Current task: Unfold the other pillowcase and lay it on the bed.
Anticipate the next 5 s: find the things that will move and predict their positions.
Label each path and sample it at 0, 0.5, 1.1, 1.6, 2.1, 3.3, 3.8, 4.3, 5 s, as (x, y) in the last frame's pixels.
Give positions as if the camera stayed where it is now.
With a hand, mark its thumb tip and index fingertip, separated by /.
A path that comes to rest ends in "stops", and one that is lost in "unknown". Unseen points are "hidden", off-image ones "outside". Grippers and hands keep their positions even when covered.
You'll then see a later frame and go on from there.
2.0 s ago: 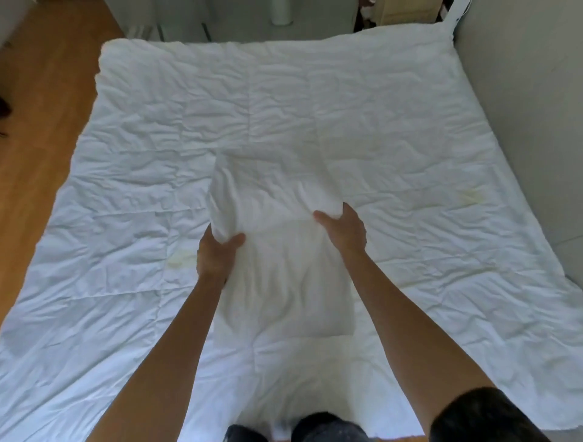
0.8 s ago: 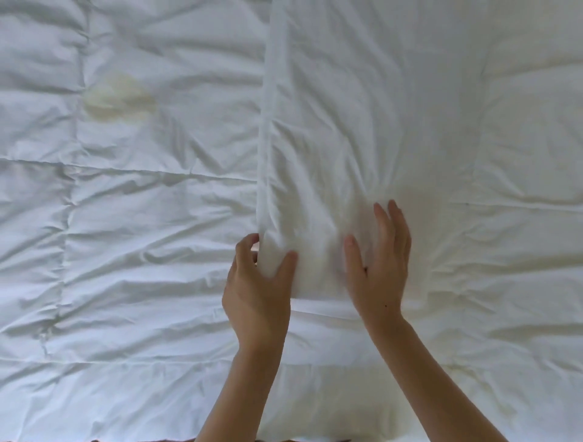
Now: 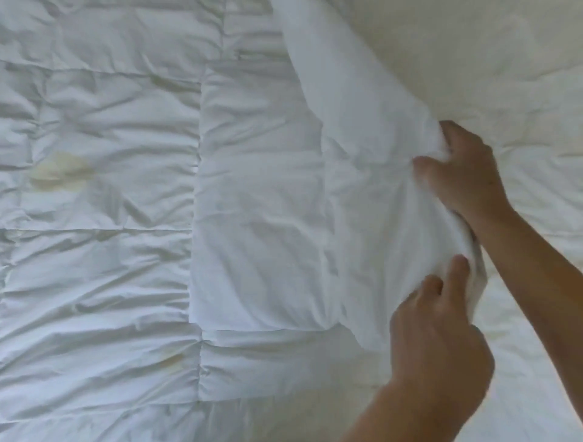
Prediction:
white pillowcase: (332, 187) (362, 201) (352, 201) (454, 130) (448, 200) (466, 195) (376, 215) (248, 192) (199, 189)
left hand: (454, 321)/(465, 257) (259, 208)/(247, 179) (247, 183)/(237, 173) (352, 50)/(377, 0) (457, 179)/(465, 138) (444, 188)/(418, 193) (323, 146)/(315, 153) outside (13, 148)/outside
right hand: (417, 158)/(418, 138) (470, 231)/(494, 222) (457, 177)/(462, 178) (582, 177)/outside (486, 281)/(487, 297) (404, 289)/(397, 250) (276, 303)/(252, 260) outside (140, 251)/(172, 225)

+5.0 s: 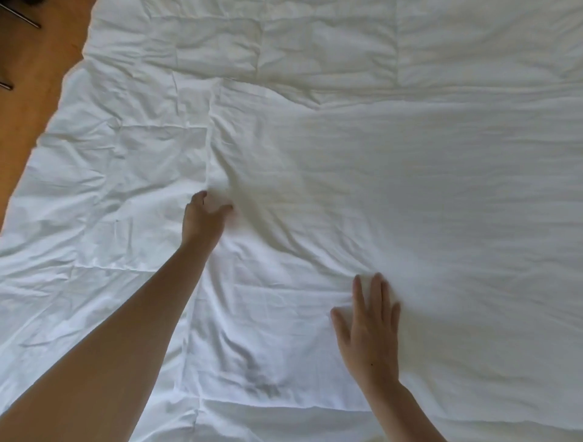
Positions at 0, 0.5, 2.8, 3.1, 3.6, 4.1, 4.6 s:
white pillowcase: (401, 246) (387, 241) hidden (467, 296) outside outside hidden
left hand: (230, 203)/(211, 193) (239, 138)/(216, 126) unknown
right hand: (336, 309)/(358, 281) (301, 264)/(353, 216) unknown

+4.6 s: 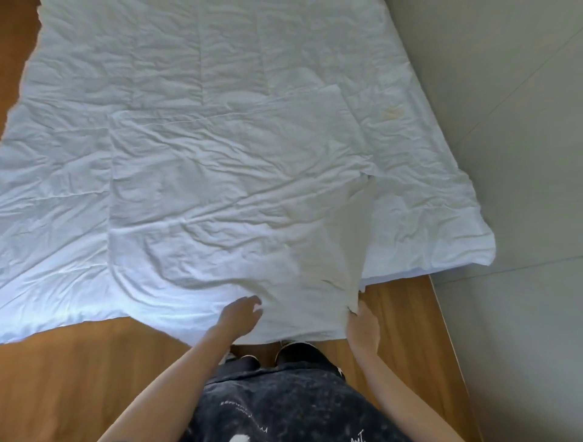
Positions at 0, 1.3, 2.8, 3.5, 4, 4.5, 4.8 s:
white pillowcase: (241, 223) (244, 218) (255, 214) (255, 212) (254, 206) (239, 212) (220, 206)
left hand: (261, 306)/(259, 301) (312, 253)/(311, 262) (352, 275)/(349, 285) (356, 295)/(348, 303) (310, 234)/(299, 234) (224, 261)/(224, 268) (245, 245)/(240, 249)
right hand: (350, 307)/(347, 310) (366, 352)/(359, 324) (415, 275)/(407, 280) (343, 239)/(341, 237) (302, 268)/(293, 260) (360, 275)/(359, 273) (223, 277)/(217, 267)

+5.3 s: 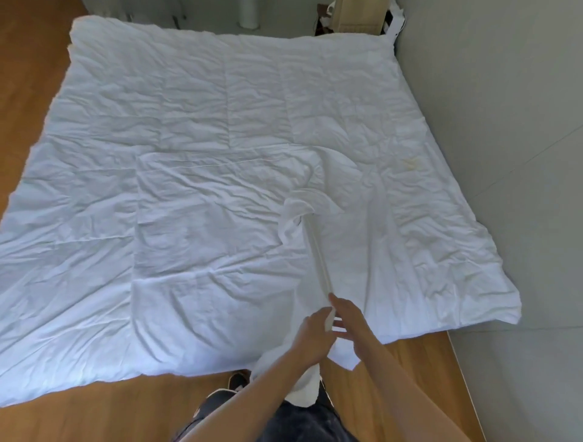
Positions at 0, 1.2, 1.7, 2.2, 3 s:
white pillowcase: (255, 260) (257, 255) (254, 244) (251, 233) (225, 216)
left hand: (328, 332)/(337, 311) (226, 260)/(230, 247) (226, 236)/(218, 242) (200, 190)/(196, 185) (153, 164)/(132, 159)
right hand: (325, 296)/(328, 303) (307, 224)/(299, 223) unknown

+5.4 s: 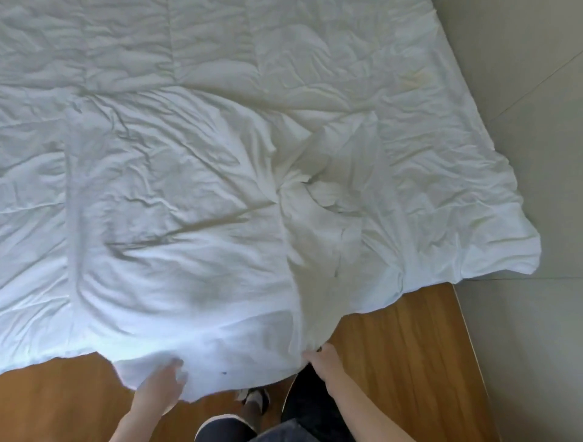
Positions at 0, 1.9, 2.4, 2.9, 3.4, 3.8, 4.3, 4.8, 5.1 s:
white pillowcase: (232, 232) (267, 188) (267, 191) (268, 193) (253, 202) (224, 218) (100, 268) (51, 268) (111, 248)
left hand: (178, 375)/(178, 367) (340, 163)/(335, 158) (345, 262)/(330, 251) (327, 257)/(330, 257) (314, 263)/(305, 259) (223, 299)/(225, 280) outside outside outside
right hand: (303, 356)/(304, 348) (389, 280)/(392, 286) (330, 304)/(319, 317) (376, 250)/(388, 247) (320, 286)/(313, 287) (274, 215)/(258, 222) (89, 226)/(124, 214) (89, 209)/(124, 196) (155, 208)/(154, 204)

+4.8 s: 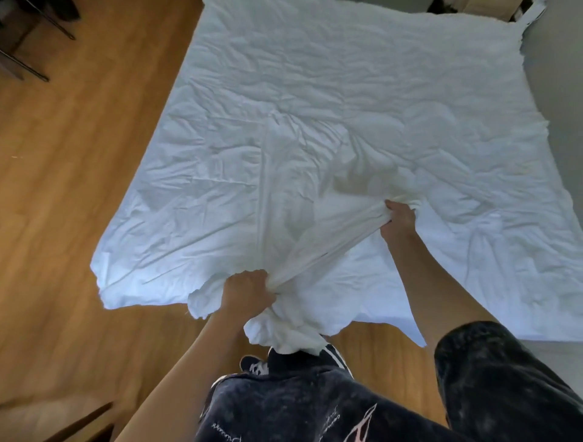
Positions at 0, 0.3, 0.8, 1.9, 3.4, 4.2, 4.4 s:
white pillowcase: (337, 232) (359, 229) (451, 198) (489, 250) (539, 239) (499, 236) (494, 224)
left hand: (270, 290)/(262, 285) (287, 296)/(283, 280) (387, 240)/(394, 238) (529, 334)/(528, 333) (561, 271)/(559, 283) (499, 254)/(459, 240) (491, 239)/(476, 237)
right hand: (382, 202)/(395, 200) (415, 213)/(421, 211) (531, 142)/(543, 134) (557, 296)/(552, 295) (544, 230)/(530, 231) (509, 207)/(520, 210) (507, 198)/(516, 200)

